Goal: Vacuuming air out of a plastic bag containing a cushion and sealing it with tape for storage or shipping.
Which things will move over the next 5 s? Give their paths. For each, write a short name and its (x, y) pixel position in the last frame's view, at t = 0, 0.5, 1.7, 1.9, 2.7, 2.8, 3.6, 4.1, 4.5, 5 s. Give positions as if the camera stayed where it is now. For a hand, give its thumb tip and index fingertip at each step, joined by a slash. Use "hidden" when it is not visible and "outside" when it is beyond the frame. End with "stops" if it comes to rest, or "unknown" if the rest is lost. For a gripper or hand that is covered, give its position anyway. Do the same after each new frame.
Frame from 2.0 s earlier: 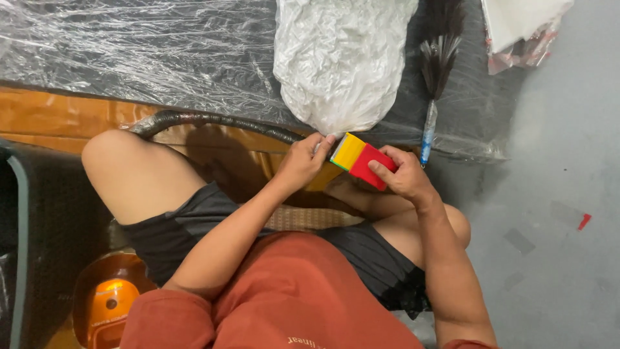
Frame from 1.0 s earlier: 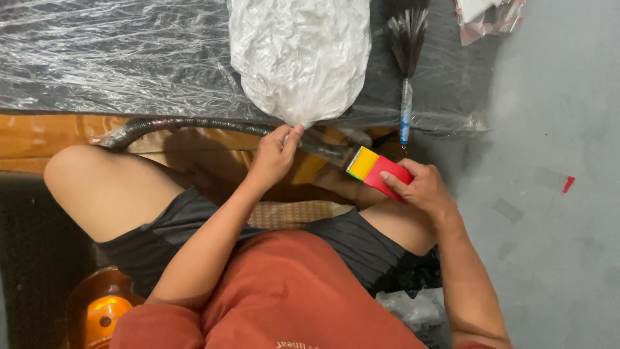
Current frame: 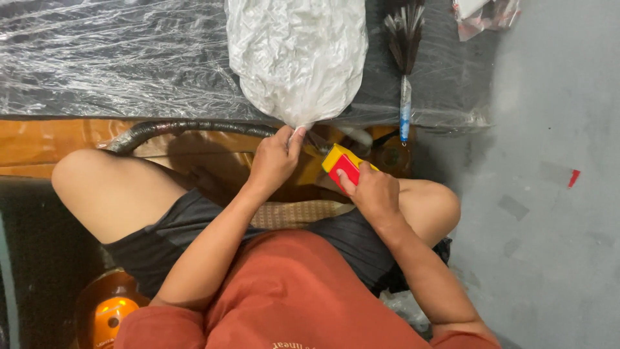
red and yellow tape dispenser: (347, 168) (419, 159) (451, 88) stops
white cushion in plastic bag: (296, 48) (300, 48) (302, 40) (302, 40) (302, 36) (302, 35) (300, 26) (301, 20) (300, 21) (295, 27)
left hand: (302, 133)/(295, 147) (296, 131)/(293, 145) (297, 126)/(296, 141) (298, 126)/(299, 139) (295, 125)/(297, 145) (295, 125)/(297, 148) (287, 121)/(306, 140) (289, 124)/(304, 131) (295, 128)/(305, 134) (304, 141)/(307, 135)
right hand: (341, 174)/(364, 178) (424, 158)/(434, 167) (441, 96)/(462, 87) (357, 131)/(360, 120) (336, 142)/(332, 140) (330, 140)/(327, 140) (287, 145)/(283, 141) (310, 157)/(315, 149) (262, 148)/(258, 116) (279, 147)/(281, 144)

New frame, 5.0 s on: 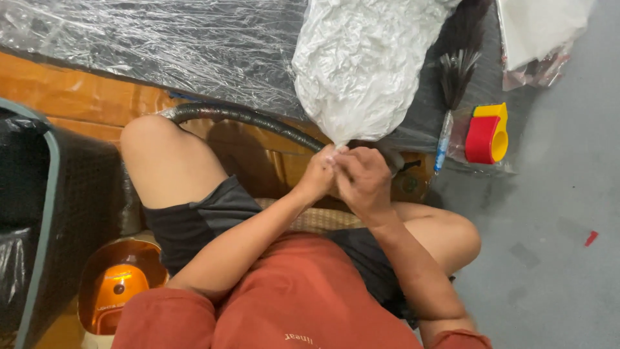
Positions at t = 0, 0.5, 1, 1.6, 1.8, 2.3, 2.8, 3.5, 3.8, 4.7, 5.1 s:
white cushion in plastic bag: (365, 58) (361, 74) stops
left hand: (346, 159)/(348, 154) (351, 166)/(354, 164) (353, 163)/(348, 167) stops
right hand: (331, 161)/(334, 159) (379, 164)/(378, 162) (363, 162)/(362, 161) (374, 171)/(369, 165) (376, 172)/(369, 167) (373, 174)/(369, 170) (374, 172)/(385, 155) (373, 171)/(374, 163) (371, 172)/(364, 173) (362, 169)/(369, 183) (372, 167)/(359, 178)

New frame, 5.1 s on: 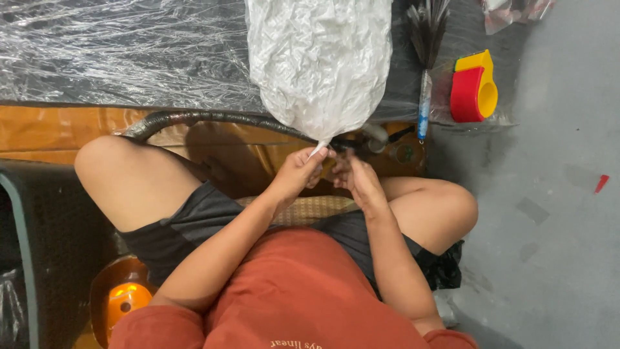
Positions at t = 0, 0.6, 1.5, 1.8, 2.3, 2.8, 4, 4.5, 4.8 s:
white cushion in plastic bag: (319, 54) (320, 53) (315, 50) (316, 49) (319, 47) (316, 41) (340, 11) outside outside
left hand: (325, 146)/(322, 161) (324, 145)/(325, 159) (314, 140)/(332, 153) (312, 142)/(334, 148) (314, 144)/(326, 143) (315, 145)/(325, 144) (334, 138)/(319, 126) (370, 77)/(375, 73) (365, 95)/(376, 41)
right hand: (350, 149)/(338, 162) (346, 158)/(338, 154) (311, 148)/(306, 149) (300, 157)/(294, 159) (305, 153)/(303, 152) (289, 150)/(292, 136) (350, 123)/(349, 113) (401, 71)/(406, 61) (406, 55)/(410, 47)

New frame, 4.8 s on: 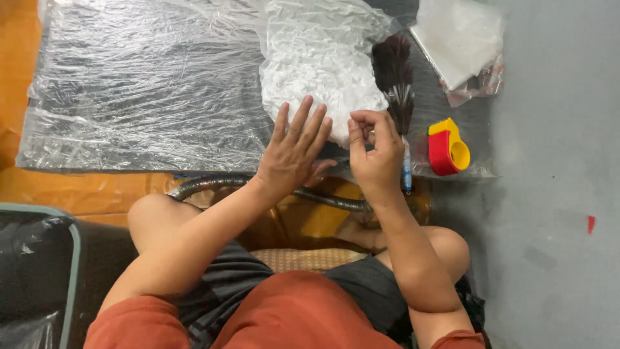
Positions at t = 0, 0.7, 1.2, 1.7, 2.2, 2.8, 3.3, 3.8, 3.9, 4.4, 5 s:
white cushion in plastic bag: (323, 66) (319, 53) (313, 46) (313, 48) (315, 47) (318, 47) (315, 44) (306, 55) (301, 69) (300, 94) (304, 85)
left hand: (337, 150)/(334, 114) (325, 130)/(321, 96) (319, 133)/(312, 102) (322, 132)/(309, 95) (308, 132)/(322, 94) (316, 126)/(315, 82) (310, 124)/(310, 86) (310, 126)/(307, 89) (308, 145)/(305, 107) (310, 172)/(297, 134) (328, 162)/(319, 94)
right hand: (351, 120)/(353, 115) (325, 135)/(330, 107) (309, 128)/(323, 86) (315, 134)/(319, 102) (316, 133)/(323, 106) (326, 113)/(327, 93) (318, 126)/(328, 69) (329, 130)/(329, 78) (327, 144)/(327, 95) (322, 174)/(321, 121) (330, 158)/(321, 108)

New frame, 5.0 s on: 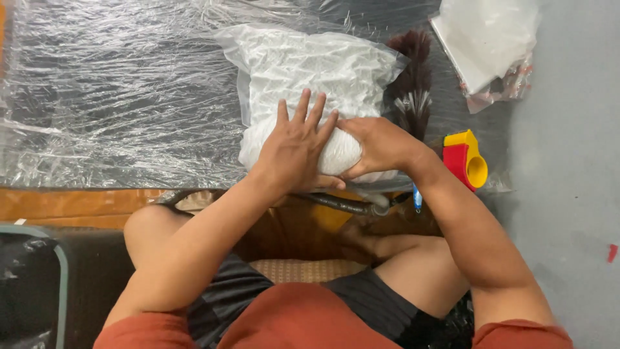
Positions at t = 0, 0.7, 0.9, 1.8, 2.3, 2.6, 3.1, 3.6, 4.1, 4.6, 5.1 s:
white cushion in plastic bag: (316, 105) (326, 96) (325, 93) (317, 112) (317, 138) (315, 138) (319, 132) (322, 131) (328, 118) (323, 121) (313, 138)
left hand: (340, 187)/(332, 115) (349, 125)/(318, 100) (349, 111)/(319, 93) (338, 123)/(312, 109) (342, 156)/(313, 123) (345, 144)/(307, 122) (346, 117)/(315, 104) (354, 114)/(318, 101) (347, 68)/(321, 82) (353, 65)/(316, 78) (344, 143)/(309, 121)
right hand: (342, 181)/(333, 128) (351, 141)/(340, 116) (351, 129)/(342, 109) (333, 162)/(330, 92) (337, 183)/(329, 121) (333, 168)/(325, 116) (331, 136)/(331, 89) (330, 133)/(334, 97) (338, 82)/(330, 70) (335, 80)/(334, 86) (329, 167)/(329, 114)

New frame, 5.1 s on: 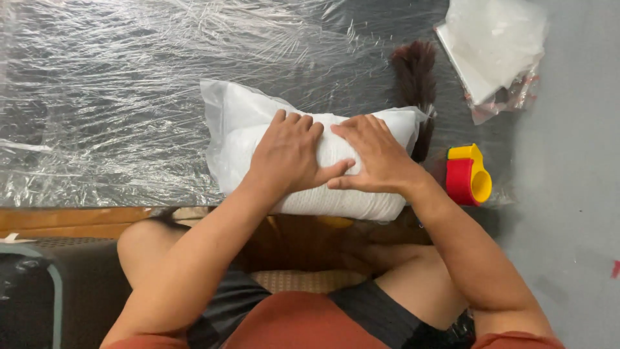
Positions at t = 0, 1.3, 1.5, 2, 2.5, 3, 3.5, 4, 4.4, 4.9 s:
red and yellow tape dispenser: (468, 175) (468, 175) (468, 175) (468, 175) (468, 175) (468, 175) (468, 175) (468, 175) (467, 164) (527, 158)
white cushion in plastic bag: (315, 158) (318, 183) (318, 177) (330, 160) (332, 133) (333, 137) (329, 135) (339, 138) stops
left hand: (346, 165)/(311, 140) (344, 210)/(313, 170) (343, 225)/(318, 158) (333, 192)/(324, 119) (339, 178)/(331, 122) (335, 182)/(332, 127) (332, 178)/(346, 130) (338, 179)/(349, 138) (339, 173)/(346, 138) (333, 164)/(349, 138)
right hand: (330, 187)/(332, 133) (335, 233)/(340, 143) (337, 226)/(337, 145) (341, 183)/(341, 111) (346, 179)/(348, 127) (342, 178)/(347, 128) (347, 180)/(355, 124) (373, 178)/(393, 140) (448, 177)/(471, 177) (533, 169)/(534, 166)

